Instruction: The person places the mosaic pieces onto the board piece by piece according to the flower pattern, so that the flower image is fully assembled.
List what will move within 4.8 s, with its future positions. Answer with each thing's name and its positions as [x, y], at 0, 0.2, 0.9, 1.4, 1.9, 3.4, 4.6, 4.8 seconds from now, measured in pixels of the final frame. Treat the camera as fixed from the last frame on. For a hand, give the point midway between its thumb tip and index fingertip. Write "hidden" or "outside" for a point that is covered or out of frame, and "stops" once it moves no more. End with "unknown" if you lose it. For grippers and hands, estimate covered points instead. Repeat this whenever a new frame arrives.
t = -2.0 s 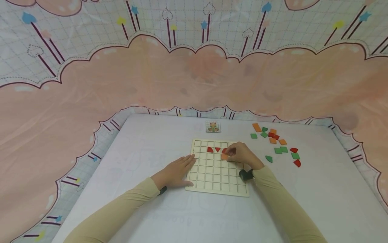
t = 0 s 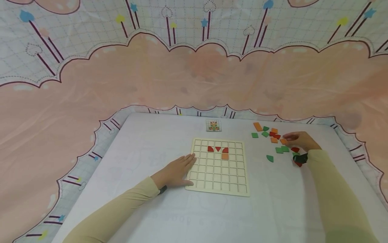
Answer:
orange square tile: [284, 141] [283, 141] [284, 142] [280, 140] [256, 140] [218, 156] stops
right hand: [278, 141] [278, 142] [280, 144] [275, 142] [254, 141] [214, 157] [268, 137] [271, 139]

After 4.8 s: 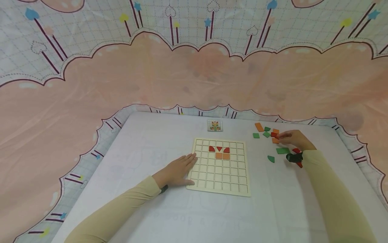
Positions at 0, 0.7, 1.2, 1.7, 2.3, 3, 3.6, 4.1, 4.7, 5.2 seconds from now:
orange square tile: [275, 141] [271, 142] [270, 142] [270, 142] [266, 142] [244, 145] [220, 153] [212, 154] stops
right hand: [272, 139] [266, 143] [266, 144] [266, 144] [261, 144] [240, 146] [217, 154] [209, 155] stops

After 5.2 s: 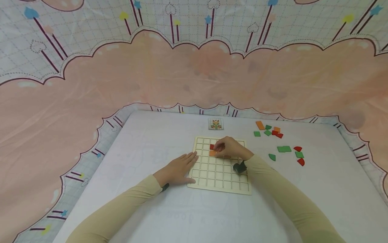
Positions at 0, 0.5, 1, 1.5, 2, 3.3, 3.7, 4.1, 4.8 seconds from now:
right hand: [211, 153] [230, 140] [256, 124] [257, 126] [256, 128] [256, 131] [257, 131] [257, 132] [252, 133]

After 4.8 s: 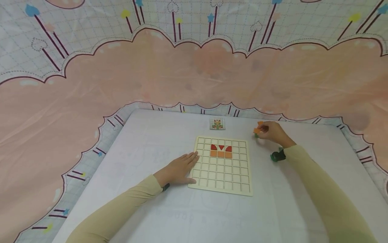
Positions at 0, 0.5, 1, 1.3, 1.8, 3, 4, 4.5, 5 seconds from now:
orange square tile: [257, 131] [238, 144] [224, 158] [222, 160] stops
right hand: [254, 133] [235, 146] [219, 159] [218, 161] [217, 162] [241, 153] [268, 159] stops

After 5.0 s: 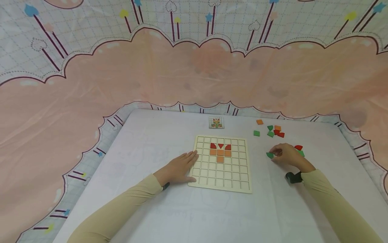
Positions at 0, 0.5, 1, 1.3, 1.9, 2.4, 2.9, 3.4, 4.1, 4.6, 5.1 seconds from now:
green quarter-circle tile: [270, 155] [267, 154] [253, 152] [244, 151] [226, 156] [217, 158] [213, 158] stops
right hand: [265, 157] [263, 156] [250, 153] [240, 153] [222, 157] [213, 159] [210, 160] [210, 160] [231, 147] [261, 128] [268, 127]

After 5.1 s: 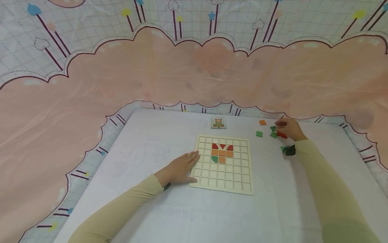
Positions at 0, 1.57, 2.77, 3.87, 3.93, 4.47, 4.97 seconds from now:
green quarter-circle tile: [273, 128] [265, 130] [256, 138] [239, 148] [239, 148] [241, 149] [241, 149]
right hand: [271, 127] [261, 131] [253, 140] [233, 149] stops

